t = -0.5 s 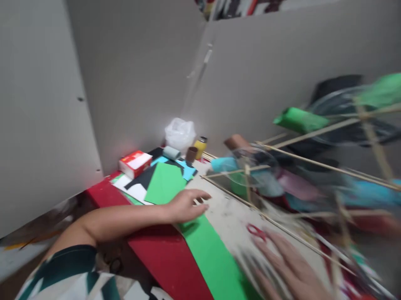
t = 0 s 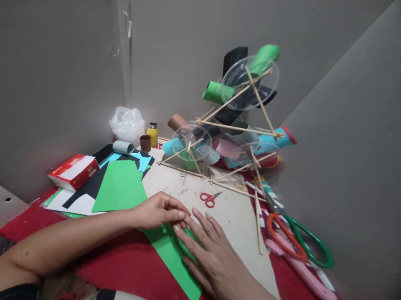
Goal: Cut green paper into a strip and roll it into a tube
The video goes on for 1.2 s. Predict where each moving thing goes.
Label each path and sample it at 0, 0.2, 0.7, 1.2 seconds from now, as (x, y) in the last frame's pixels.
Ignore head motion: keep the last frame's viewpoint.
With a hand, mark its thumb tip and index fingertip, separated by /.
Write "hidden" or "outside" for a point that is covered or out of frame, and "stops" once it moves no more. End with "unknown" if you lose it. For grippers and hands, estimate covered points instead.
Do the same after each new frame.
green paper strip: (174, 254) (178, 250) (180, 241) (176, 238)
left hand: (191, 216)/(194, 222) (188, 211)/(190, 224) (178, 205)/(179, 193) (173, 225)/(169, 212)
right hand: (191, 250)/(175, 231) (192, 252)/(174, 229) (203, 222)/(201, 201) (213, 211)/(206, 200)

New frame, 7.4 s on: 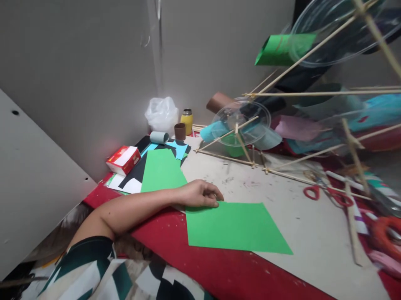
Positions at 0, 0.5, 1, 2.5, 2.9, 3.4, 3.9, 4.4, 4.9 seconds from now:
green paper strip: (232, 226) (226, 222) (228, 224) (251, 206) (249, 206) (247, 210) (242, 215) (237, 219) (235, 216)
wide green paper sheet: (163, 171) (163, 171) (163, 171) (163, 171) (163, 171) (157, 165) (160, 162) stops
left hand: (217, 208)/(222, 205) (217, 206)/(221, 203) (222, 205)/(228, 200) (230, 223)/(244, 218) (226, 215)/(229, 210) (192, 190)/(183, 190) (230, 193)/(227, 197) (225, 194)/(226, 200) (223, 194)/(225, 199)

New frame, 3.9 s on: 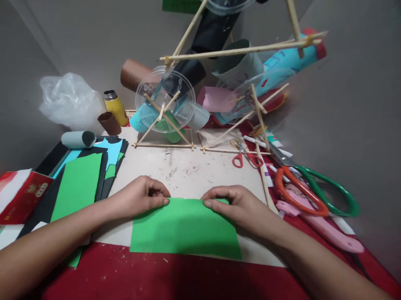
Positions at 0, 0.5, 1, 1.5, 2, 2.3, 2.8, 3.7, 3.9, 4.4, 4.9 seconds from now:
green paper strip: (186, 227) (183, 231) (181, 227) (180, 228) (175, 218) (153, 200) (183, 204) (183, 213) (184, 214) (185, 212) (184, 210)
left hand: (171, 202)/(171, 204) (167, 204)/(170, 209) (166, 202)/(170, 207) (162, 200)/(166, 205) (161, 193)/(165, 197) (147, 181)/(154, 175) (185, 250)/(194, 225) (176, 248)/(179, 243) (179, 248)/(180, 248) (183, 233)/(182, 244) (182, 229)/(178, 239)
right hand: (203, 202)/(202, 209) (191, 206)/(188, 205) (184, 201)/(182, 205) (187, 202)/(187, 209) (188, 198)/(183, 197) (192, 194)/(192, 206) (184, 204)/(191, 220) (207, 223)/(219, 238) (210, 230)/(218, 242) (219, 230)/(214, 242) (215, 227)/(221, 242)

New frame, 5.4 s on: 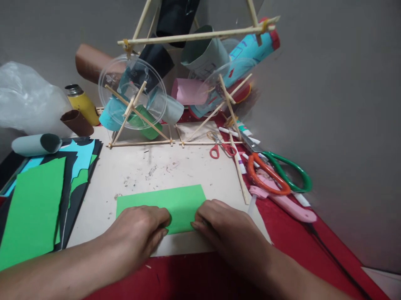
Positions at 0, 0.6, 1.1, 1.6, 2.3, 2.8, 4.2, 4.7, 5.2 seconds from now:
green paper strip: (163, 210) (162, 210) (162, 210) (161, 215) (163, 215) (161, 218) (161, 214) (159, 220) (159, 221)
left hand: (163, 228)/(162, 235) (161, 244)/(183, 236) (157, 241)/(180, 237) (142, 239)/(157, 223) (135, 237)/(144, 224) (124, 238)/(130, 228) unknown
right hand: (195, 221)/(203, 229) (217, 212)/(223, 216) (201, 269)/(180, 240) (179, 271)/(169, 244) (173, 271)/(161, 236) (171, 269)/(160, 239) (216, 263)/(208, 232) (201, 290)/(197, 246) outside/(152, 250)

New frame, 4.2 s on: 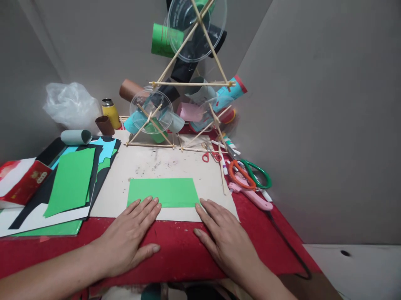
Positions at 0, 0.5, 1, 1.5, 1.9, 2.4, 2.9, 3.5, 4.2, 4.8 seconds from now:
green paper strip: (163, 193) (163, 191) (162, 193) (162, 194) (159, 196) (166, 194) (161, 197) (167, 202) (152, 183) (159, 223)
right hand: (199, 227)/(196, 206) (186, 234)/(187, 206) (158, 244)/(156, 211) (190, 230)/(191, 199) (186, 238)/(179, 209) (170, 238)/(153, 211) (179, 194)/(177, 174) (182, 202)/(184, 197) (164, 191)/(166, 188) (187, 164)/(182, 162)

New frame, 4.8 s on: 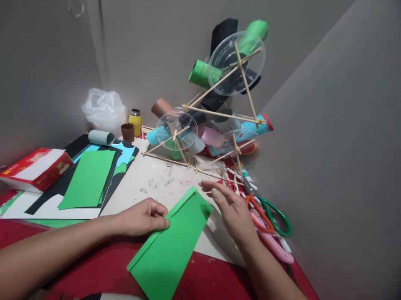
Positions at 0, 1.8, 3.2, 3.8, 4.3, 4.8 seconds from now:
green paper strip: (172, 244) (212, 253) (210, 251) (188, 200) (177, 197) (180, 211)
left hand: (176, 225)/(161, 232) (174, 253)/(191, 210) (192, 245)/(176, 267) (178, 214)/(173, 231) (161, 191)/(155, 168) (172, 204)/(174, 203)
right hand: (210, 189)/(202, 184) (221, 199)/(218, 203) (197, 214)/(203, 232) (215, 199)/(209, 189) (200, 209)/(194, 203) (190, 213)/(188, 210)

